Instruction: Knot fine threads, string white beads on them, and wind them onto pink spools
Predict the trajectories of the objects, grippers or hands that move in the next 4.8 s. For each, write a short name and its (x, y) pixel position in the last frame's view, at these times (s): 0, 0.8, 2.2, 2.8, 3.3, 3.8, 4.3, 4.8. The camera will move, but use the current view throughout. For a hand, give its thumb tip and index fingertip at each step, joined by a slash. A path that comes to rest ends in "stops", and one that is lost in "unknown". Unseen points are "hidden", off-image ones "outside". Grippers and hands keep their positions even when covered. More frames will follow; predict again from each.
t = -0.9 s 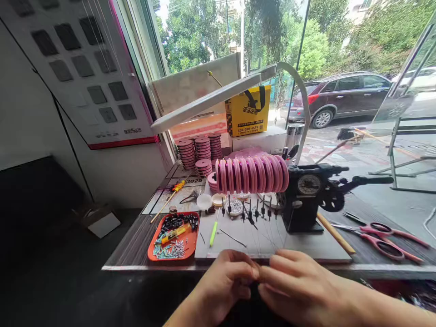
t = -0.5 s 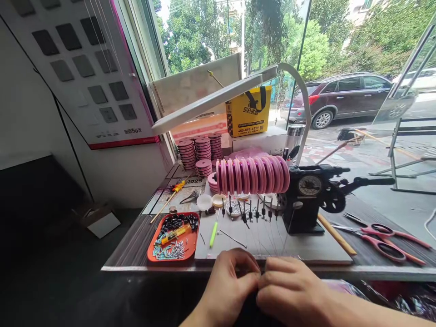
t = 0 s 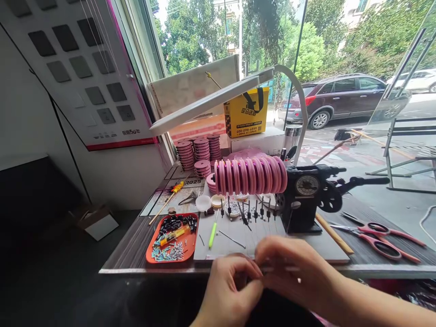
left hand: (256, 282)/(262, 292) (247, 278)/(257, 273) (257, 291)/(259, 292) (259, 288)/(261, 295) (255, 284)/(253, 291) (259, 285)/(252, 297) (268, 309)/(272, 305) (248, 278)/(260, 282)
right hand: (258, 274)/(258, 276) (246, 247)/(252, 255) (268, 303)/(267, 314) (263, 307)/(265, 321) (258, 316)/outside (250, 292)/(254, 300) outside (246, 267)/(250, 274)

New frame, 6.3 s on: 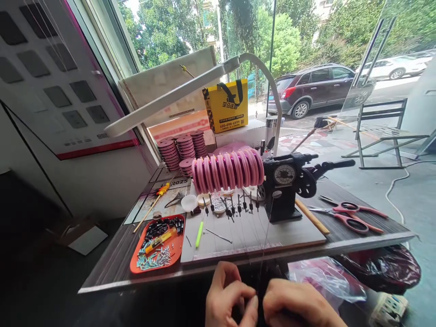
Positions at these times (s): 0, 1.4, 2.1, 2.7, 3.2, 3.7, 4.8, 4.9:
fine pink thread: (262, 268) (266, 253) (267, 250) (267, 250) (267, 247) (262, 259) (261, 251) (256, 248)
left hand: (260, 299)/(263, 305) (260, 305)/(260, 304) outside/(259, 309) outside/(259, 309) (261, 305)/(258, 309) unknown
right hand: (268, 309)/(272, 325) (265, 284)/(267, 294) (266, 290)/(263, 301) (266, 293)/(265, 305) (262, 293)/(263, 305) (261, 309)/(263, 317) (269, 258)/(272, 276) (256, 260)/(257, 272)

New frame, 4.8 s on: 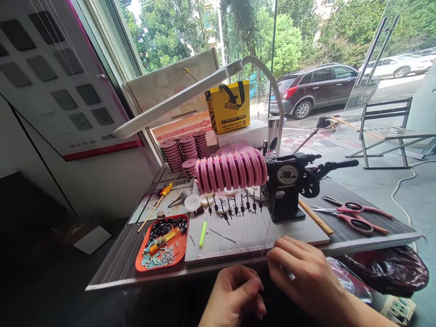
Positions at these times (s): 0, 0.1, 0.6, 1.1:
bent metal pin: (222, 235) (222, 235) (226, 254) (234, 306)
fine pink thread: (264, 250) (260, 246) (236, 244) (242, 251)
left hand: (260, 280)/(258, 292) (252, 286)/(245, 298) (217, 277)/(215, 285) (222, 287)/(224, 286)
right hand: (272, 257)/(275, 274) (259, 259)/(261, 271) (238, 252)/(240, 261) (253, 299)/(256, 314)

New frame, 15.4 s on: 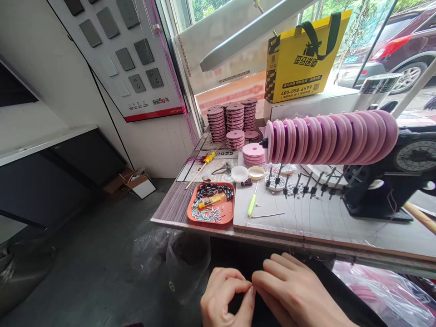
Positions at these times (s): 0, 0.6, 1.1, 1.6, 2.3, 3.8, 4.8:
fine pink thread: (253, 284) (251, 285) (252, 286) (252, 283) (258, 288) (254, 283) (251, 272)
left hand: (249, 284)/(253, 296) (247, 284)/(251, 297) (245, 284)/(249, 296) (249, 286)/(251, 299) (258, 286)/(255, 296) (249, 282)/(250, 291) (217, 216)/(219, 218)
right hand: (262, 278)/(266, 297) (262, 275)/(266, 296) (262, 280)/(258, 290) (258, 278)/(259, 291) (258, 284)/(269, 300) (257, 282)/(262, 294) (262, 270)/(265, 283)

